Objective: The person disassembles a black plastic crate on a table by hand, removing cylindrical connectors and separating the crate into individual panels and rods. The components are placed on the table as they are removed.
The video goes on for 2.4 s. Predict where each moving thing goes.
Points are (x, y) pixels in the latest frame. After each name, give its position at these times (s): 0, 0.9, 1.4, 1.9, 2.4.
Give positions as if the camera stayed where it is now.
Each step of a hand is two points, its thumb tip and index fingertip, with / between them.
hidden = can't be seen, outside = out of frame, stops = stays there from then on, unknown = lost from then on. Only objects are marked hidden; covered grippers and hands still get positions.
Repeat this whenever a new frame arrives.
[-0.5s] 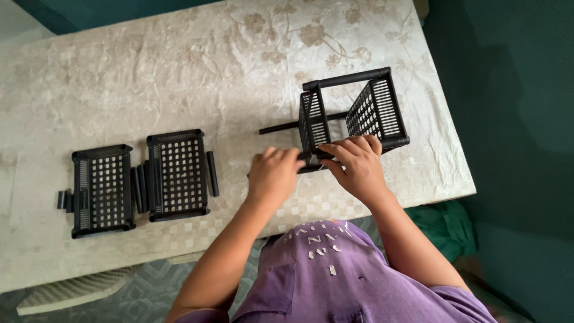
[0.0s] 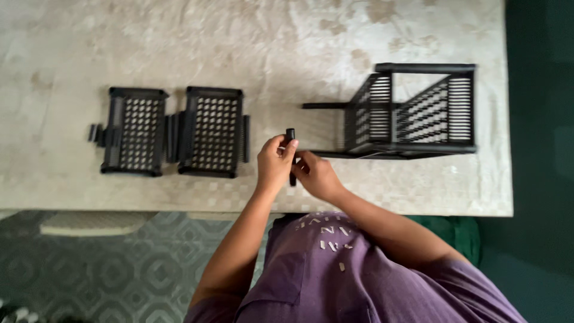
black plastic crate: (408, 112) (408, 112) (412, 119) (408, 115) (394, 123)
black plastic rod: (291, 156) (255, 142) stops
left hand: (297, 143)/(287, 138) (285, 165)/(278, 150) (332, 167)/(331, 150) (333, 177)/(337, 170) (335, 176)/(338, 165)
right hand: (292, 168)/(295, 155) (310, 171)/(311, 166) (353, 163)/(361, 159) (363, 173)/(367, 170) (365, 165)/(369, 164)

